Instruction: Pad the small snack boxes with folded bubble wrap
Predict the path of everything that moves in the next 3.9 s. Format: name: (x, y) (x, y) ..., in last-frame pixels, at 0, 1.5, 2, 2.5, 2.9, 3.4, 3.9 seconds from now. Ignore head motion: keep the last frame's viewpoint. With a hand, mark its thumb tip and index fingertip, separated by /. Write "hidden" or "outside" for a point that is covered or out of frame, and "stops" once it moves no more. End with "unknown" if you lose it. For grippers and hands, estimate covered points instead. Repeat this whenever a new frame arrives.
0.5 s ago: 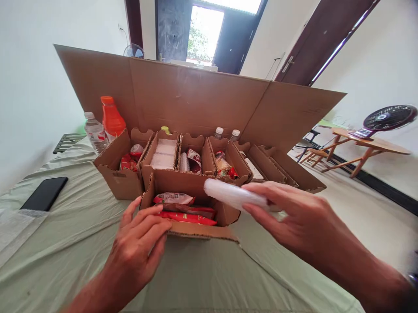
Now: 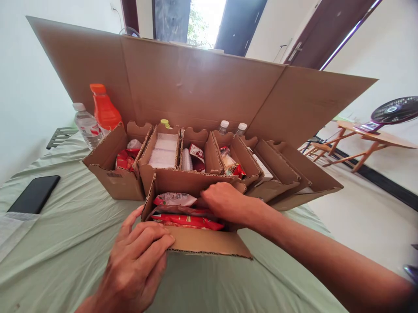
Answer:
open cardboard box with red snack packets: (193, 215) hidden hidden hidden hidden outside (30, 169)
folded white bubble wrap: hidden (231, 232) (183, 245) (86, 239) (79, 220) hidden hidden
left hand: (159, 245)/(177, 240) (153, 286)/(146, 238) (86, 302)/(93, 258) outside/(19, 185) (29, 277)/(37, 240) (57, 205)/(59, 188) (74, 186)/(74, 179)

